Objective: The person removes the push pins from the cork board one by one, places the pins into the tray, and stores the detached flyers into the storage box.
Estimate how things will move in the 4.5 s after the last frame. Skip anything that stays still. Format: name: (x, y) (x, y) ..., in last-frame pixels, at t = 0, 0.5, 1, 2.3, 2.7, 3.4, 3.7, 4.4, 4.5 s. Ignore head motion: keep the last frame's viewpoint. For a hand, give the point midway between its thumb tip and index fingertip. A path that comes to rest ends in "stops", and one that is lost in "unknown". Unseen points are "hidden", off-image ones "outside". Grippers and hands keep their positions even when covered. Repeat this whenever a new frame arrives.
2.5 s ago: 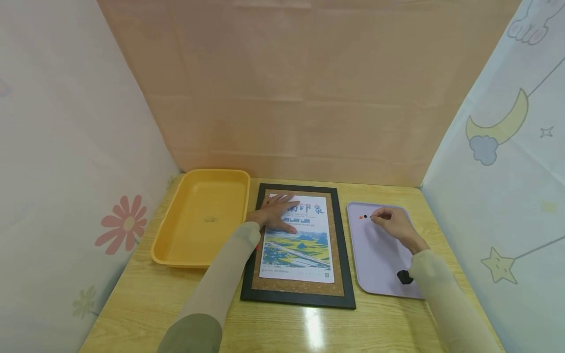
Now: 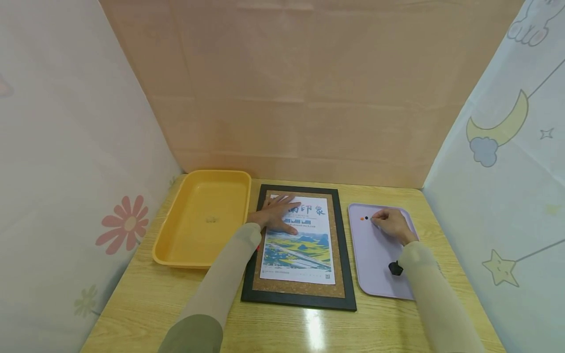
left hand: (304, 219) (303, 218) (303, 218) (303, 220) (307, 233) (303, 257) (299, 258) (298, 258) unknown
right hand: (380, 222) (380, 223) (384, 221) (358, 209) (348, 205) (325, 206) (313, 205) (289, 203) (287, 202)

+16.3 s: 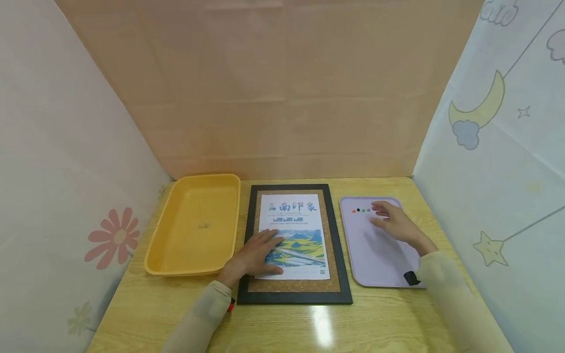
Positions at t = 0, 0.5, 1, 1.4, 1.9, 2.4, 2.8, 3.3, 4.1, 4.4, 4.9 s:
landscape-print paper flyer: (290, 233) (290, 233) (290, 233) (290, 233) (290, 233) (292, 233) (292, 234) (293, 233) (295, 226) (296, 222) (290, 217)
left hand: (287, 257) (289, 253) (286, 230) (277, 221) (274, 221) (270, 221) (267, 219) (269, 224) (270, 221) (270, 217) (264, 213)
right hand: (377, 213) (348, 222) (330, 225) (326, 225) (323, 223) (325, 221) (326, 219) (324, 223) (328, 218) (330, 214) (326, 209)

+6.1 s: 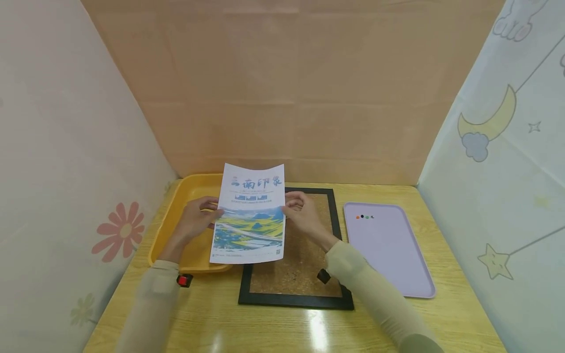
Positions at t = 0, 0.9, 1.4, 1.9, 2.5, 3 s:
landscape-print paper flyer: (251, 213) (225, 210) (214, 211) (206, 214) (204, 219) (204, 222)
left hand: (224, 207) (200, 204) (188, 205) (179, 210) stops
right hand: (287, 203) (259, 200) (246, 200) (238, 203) (234, 206) (233, 206)

